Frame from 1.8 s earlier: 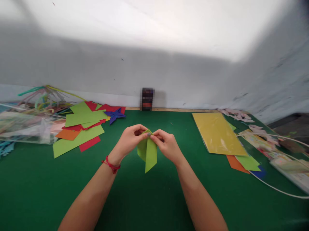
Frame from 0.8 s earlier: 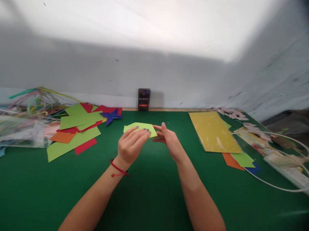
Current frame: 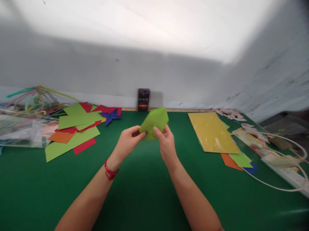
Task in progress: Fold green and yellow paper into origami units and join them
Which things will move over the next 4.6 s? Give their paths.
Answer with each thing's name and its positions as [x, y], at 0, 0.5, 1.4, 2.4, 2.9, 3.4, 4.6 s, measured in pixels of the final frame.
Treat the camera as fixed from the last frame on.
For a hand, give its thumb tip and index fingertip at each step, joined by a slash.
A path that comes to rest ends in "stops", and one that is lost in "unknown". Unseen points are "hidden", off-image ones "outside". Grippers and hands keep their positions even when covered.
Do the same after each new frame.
green folded origami paper: [154, 123] [154, 132] [154, 130] [152, 143] [148, 143] [147, 143] [143, 141]
left hand: [147, 133]/[148, 132] [145, 129]/[149, 130] [144, 128]/[146, 128] [143, 128]/[146, 131] [141, 129]/[145, 133] [142, 129]/[145, 133] [141, 128]/[142, 131]
right hand: [156, 129]/[156, 124] [162, 127]/[161, 126] [166, 125]/[166, 114] [152, 143]/[146, 136] [154, 143]/[145, 142] [153, 143]/[143, 142] [164, 161]/[150, 143]

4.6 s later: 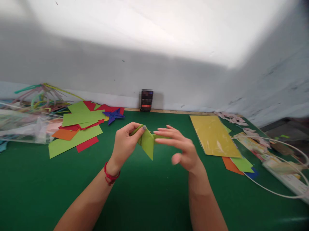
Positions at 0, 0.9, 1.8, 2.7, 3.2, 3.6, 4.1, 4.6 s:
green folded origami paper: [147, 141] [159, 149] [161, 134] [157, 144] [160, 146] [161, 146] [159, 145] [157, 144]
left hand: [146, 128]/[146, 131] [158, 136]/[158, 136] [150, 133]/[151, 126] [157, 140]/[156, 136] [159, 145]/[158, 138] [161, 145]/[158, 142] [158, 140]/[157, 138] [157, 139]/[155, 137]
right hand: [169, 161]/[155, 143] [162, 141]/[157, 142] [168, 135]/[165, 137] [161, 139]/[162, 143] [163, 135]/[162, 139] [165, 133]/[165, 137] [161, 137]/[165, 143] [159, 139]/[160, 142]

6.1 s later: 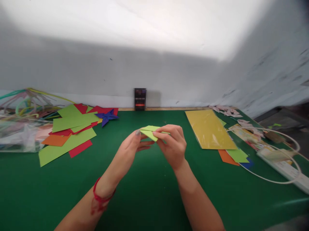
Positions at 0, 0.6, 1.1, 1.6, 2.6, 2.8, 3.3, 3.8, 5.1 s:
green folded origami paper: [151, 132] [153, 131] [151, 135] [152, 133] [146, 140] [144, 139] stops
left hand: [140, 132]/[150, 130] [147, 135]/[148, 128] [145, 133]/[149, 134] [144, 132]/[149, 130] [138, 131]/[146, 130] [137, 131]/[144, 129] stops
right hand: [155, 135]/[153, 136] [161, 131]/[163, 124] [160, 136]/[162, 131] [159, 131]/[156, 125] [155, 140]/[146, 138] [154, 142]/[143, 142] [154, 145]/[143, 148] [154, 145]/[144, 151] [151, 146]/[141, 151]

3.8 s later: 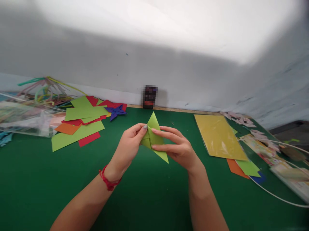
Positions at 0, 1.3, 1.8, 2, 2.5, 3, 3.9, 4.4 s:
right hand: [164, 145]/[154, 149] [161, 145]/[151, 148] [159, 147]/[149, 153] [158, 148]/[149, 153] [158, 147]/[149, 152] [158, 146]/[149, 150] [159, 136]/[160, 144] [160, 136]/[158, 141]

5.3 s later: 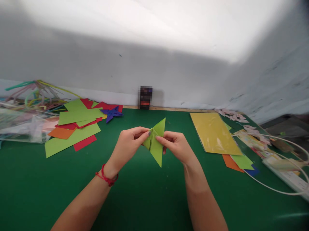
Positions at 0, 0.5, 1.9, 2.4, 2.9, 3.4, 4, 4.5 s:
green folded origami paper: [155, 141] [155, 141] [153, 135] [154, 139] [151, 137] [149, 135] [147, 133] [156, 139]
left hand: [150, 133]/[155, 130] [151, 133]/[155, 131] [148, 128]/[152, 128] [150, 129]/[154, 131] [149, 130]/[149, 134] [148, 127]/[148, 131] [146, 125]/[146, 130] [139, 120]/[152, 129]
right hand: [157, 138]/[156, 143] [157, 138]/[159, 144] [156, 132]/[163, 145] [154, 135]/[162, 146] [149, 141]/[154, 149] [148, 143]/[148, 144] [143, 146]/[146, 140] [166, 136]/[159, 136]

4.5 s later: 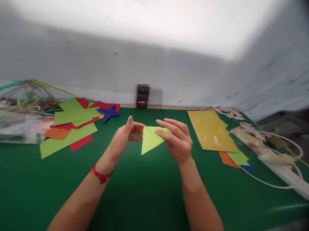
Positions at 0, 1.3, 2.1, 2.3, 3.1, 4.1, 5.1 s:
green folded origami paper: [152, 138] [150, 134] [149, 131] [152, 127] [144, 124] [150, 123] [143, 128]
left hand: [134, 118]/[148, 128] [146, 137]/[152, 134] [144, 139]/[150, 141] [146, 134]/[149, 135] [142, 125]/[143, 125] [146, 128]/[149, 126] [149, 132]/[151, 126]
right hand: [162, 134]/[155, 135] [151, 133]/[150, 136] [152, 136]/[150, 135] [152, 131]/[152, 131] [150, 130]/[147, 128] [150, 129]/[149, 129] [153, 126]/[149, 120]

